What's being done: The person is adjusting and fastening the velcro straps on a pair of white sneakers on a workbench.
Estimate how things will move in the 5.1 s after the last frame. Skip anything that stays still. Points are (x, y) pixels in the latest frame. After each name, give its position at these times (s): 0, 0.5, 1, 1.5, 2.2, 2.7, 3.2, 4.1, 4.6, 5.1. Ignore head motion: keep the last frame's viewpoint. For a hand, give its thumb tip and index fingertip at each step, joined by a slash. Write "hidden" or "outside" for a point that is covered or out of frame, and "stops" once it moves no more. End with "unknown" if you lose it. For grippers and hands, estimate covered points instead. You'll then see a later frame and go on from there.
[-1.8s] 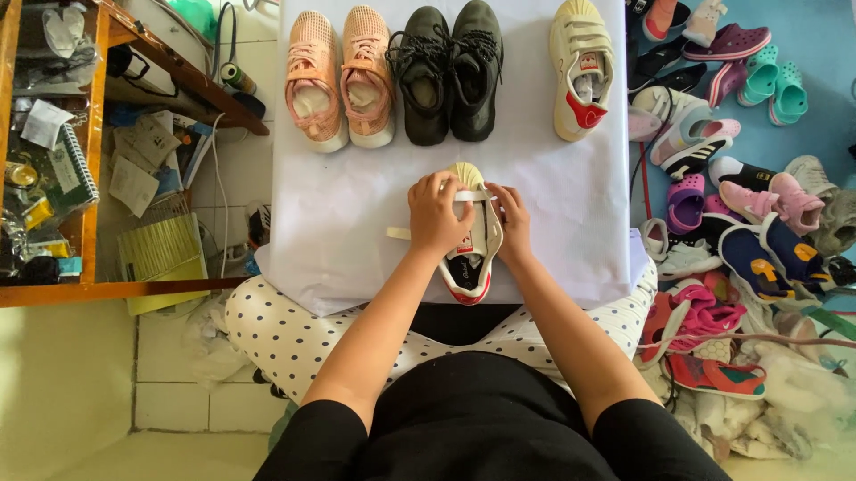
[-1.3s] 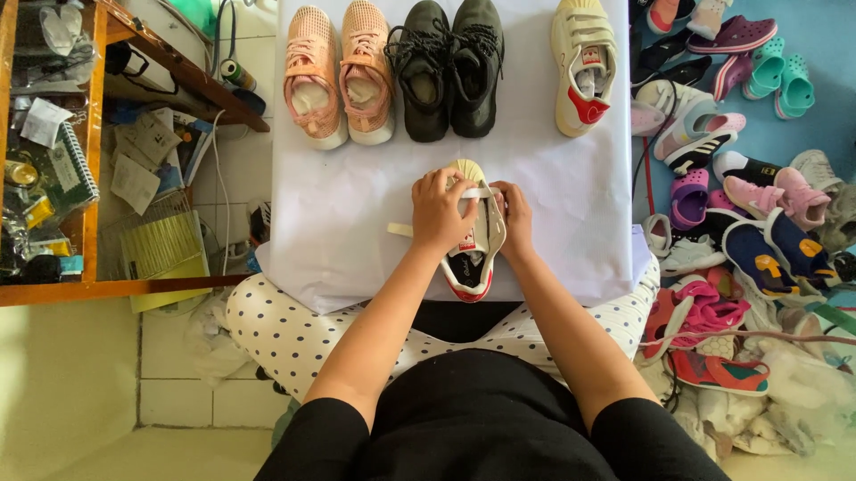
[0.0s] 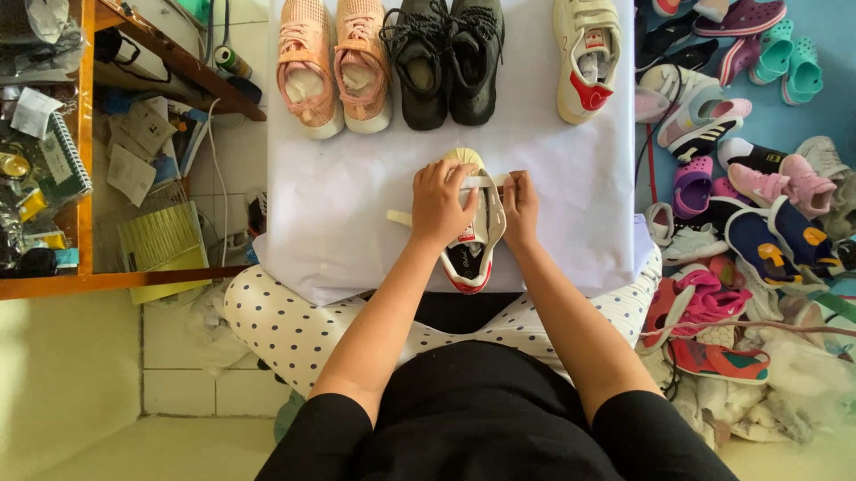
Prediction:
left hand: (471, 190)/(475, 171) (433, 165)/(437, 150) (498, 203)/(457, 148) (498, 202)/(482, 163) (483, 202)/(480, 179) (484, 203)/(480, 179) (486, 201)/(479, 182) (489, 185)/(483, 173) (478, 165)/(471, 166) (462, 169)/(461, 164)
right hand: (514, 179)/(505, 183) (524, 177)/(512, 181) (507, 176)/(502, 186) (518, 171)/(509, 184) (510, 176)/(499, 192) (499, 181)/(494, 190) (498, 178)/(493, 190) (492, 183)/(489, 189) (478, 191)/(488, 187) (490, 189)/(490, 187)

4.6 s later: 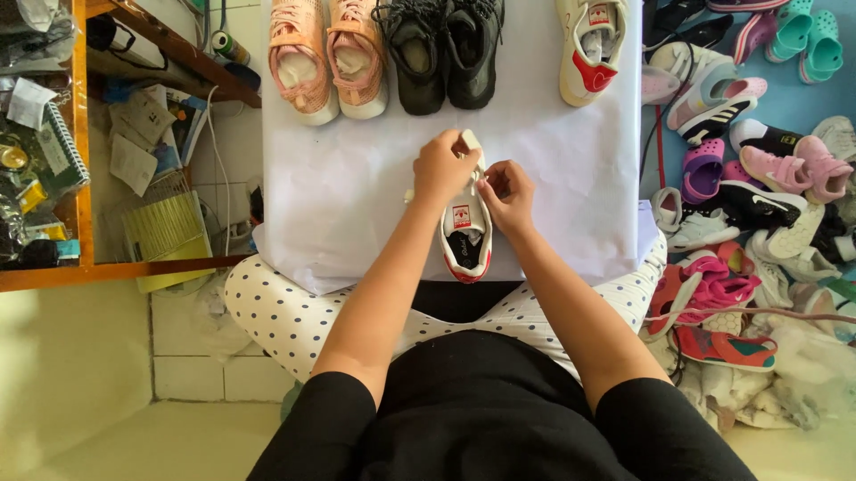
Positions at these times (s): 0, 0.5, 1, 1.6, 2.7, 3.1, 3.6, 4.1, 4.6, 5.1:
left hand: (476, 151)/(468, 153) (458, 156)/(458, 150) (450, 164)/(450, 159) (445, 171)/(445, 166) (448, 173)/(437, 173) (467, 172)/(471, 166) (470, 177)/(469, 167) (466, 177)/(461, 167) (442, 182)/(438, 161) (440, 178)/(435, 168)
right hand: (475, 179)/(487, 174) (487, 176)/(488, 174) (480, 181)/(487, 175) (476, 183)/(488, 176) (491, 175)/(483, 162) (493, 177)/(484, 162) (493, 178)/(483, 162) (497, 179)/(480, 157) (487, 185)/(473, 158) (480, 183)/(461, 169)

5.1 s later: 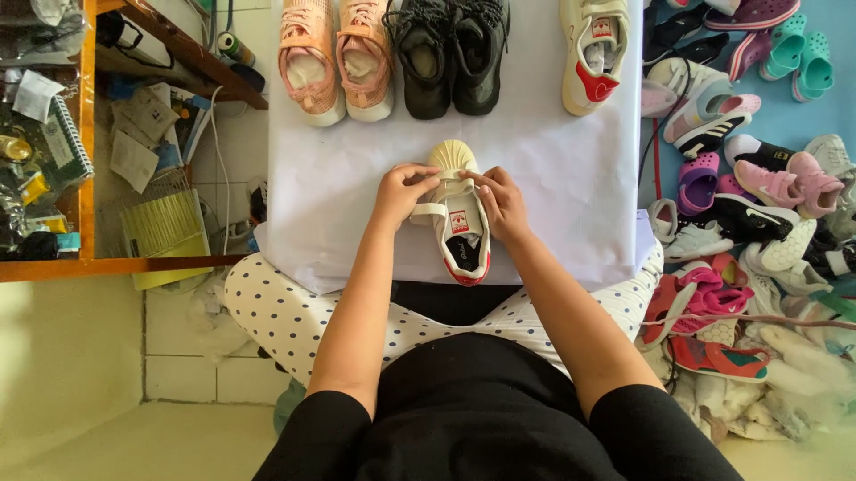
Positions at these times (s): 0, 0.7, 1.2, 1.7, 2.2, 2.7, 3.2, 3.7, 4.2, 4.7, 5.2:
left hand: (441, 180)/(437, 170) (440, 180)/(435, 181) (449, 200)/(433, 199) (434, 187)/(429, 203) (452, 160)/(448, 179) (484, 162)/(475, 172) (450, 174)/(449, 151) (443, 175)/(429, 134) (422, 178)/(433, 143) (469, 195)/(466, 188) (465, 201)/(460, 189)
right hand: (481, 186)/(463, 172) (489, 186)/(478, 162) (462, 210)/(474, 179) (468, 211)/(474, 173) (471, 212)/(478, 167) (470, 214)/(471, 179) (471, 204)/(477, 197) (480, 200)/(481, 197) stops

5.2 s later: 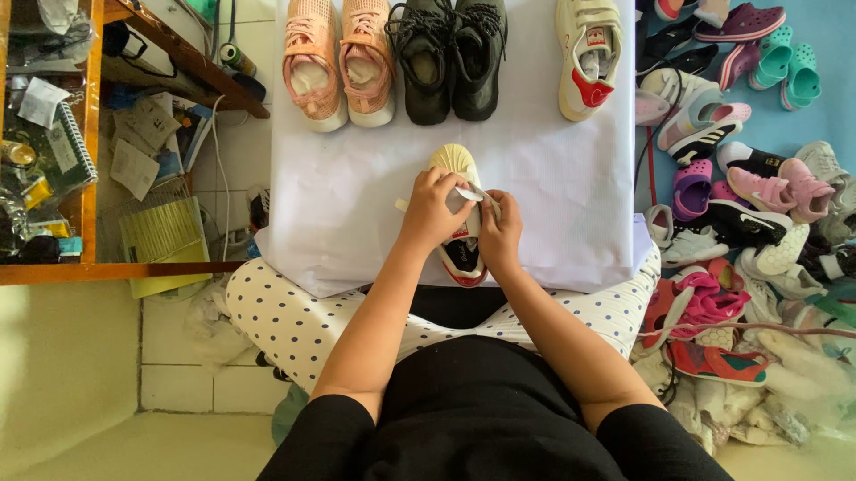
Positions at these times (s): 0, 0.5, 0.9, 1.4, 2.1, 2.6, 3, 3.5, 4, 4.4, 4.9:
right hand: (488, 201)/(484, 196) (487, 201)/(484, 194) (485, 201)/(483, 191) (485, 199)/(482, 193) (486, 200)/(484, 191) (486, 200)/(485, 192) (485, 201)/(487, 195) (486, 200)/(486, 199) (527, 177)/(511, 173) (483, 201)/(485, 177) (490, 199)/(490, 177)

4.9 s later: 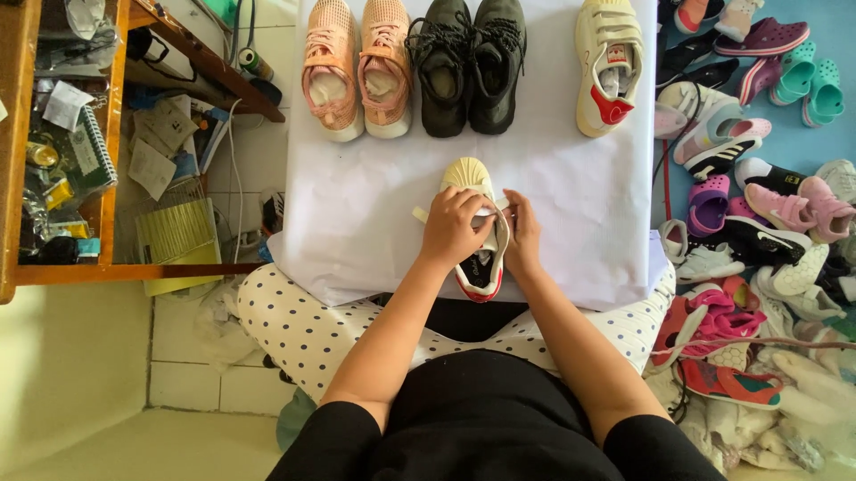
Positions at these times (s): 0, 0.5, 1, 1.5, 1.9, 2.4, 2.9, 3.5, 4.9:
left hand: (493, 216)/(492, 209) (495, 220)/(494, 210) (468, 250)/(436, 209) (453, 239)/(452, 199) (454, 240)/(449, 201) (458, 240)/(447, 200) (456, 242)/(440, 203) (459, 240)/(442, 204) (446, 218)/(443, 201)
right hand: (505, 212)/(505, 191) (505, 198)/(502, 217) (508, 202)/(495, 216) (513, 204)/(501, 217) (503, 205)/(500, 218) (501, 198)/(502, 210) (525, 185)/(520, 197) (500, 200)/(500, 196) (506, 201)/(502, 221)

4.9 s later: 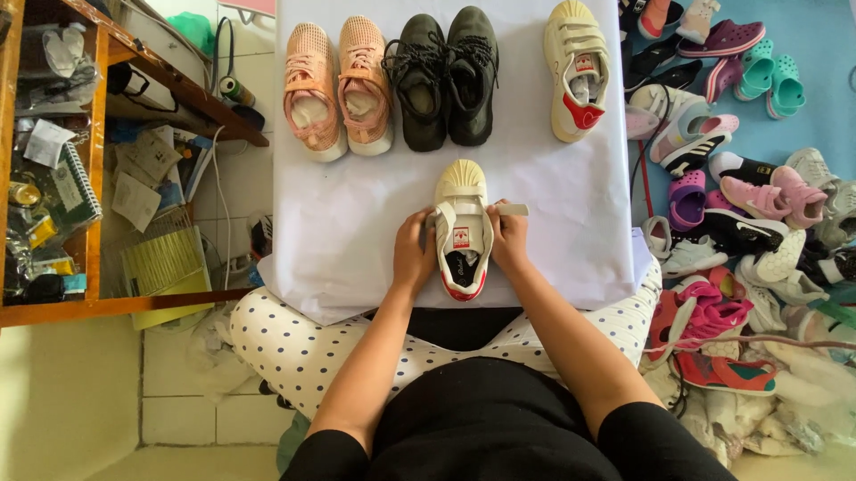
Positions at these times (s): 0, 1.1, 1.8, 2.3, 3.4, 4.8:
left hand: (434, 227)/(430, 210) (469, 200)/(464, 185) (492, 222)/(482, 211) (477, 223)/(488, 210) (466, 204)/(452, 203) (452, 199)/(445, 200)
right hand: (492, 207)/(489, 226) (503, 202)/(495, 219) (508, 213)/(490, 213) (514, 208)/(490, 214) (507, 206)/(488, 212) (507, 205)/(488, 212)

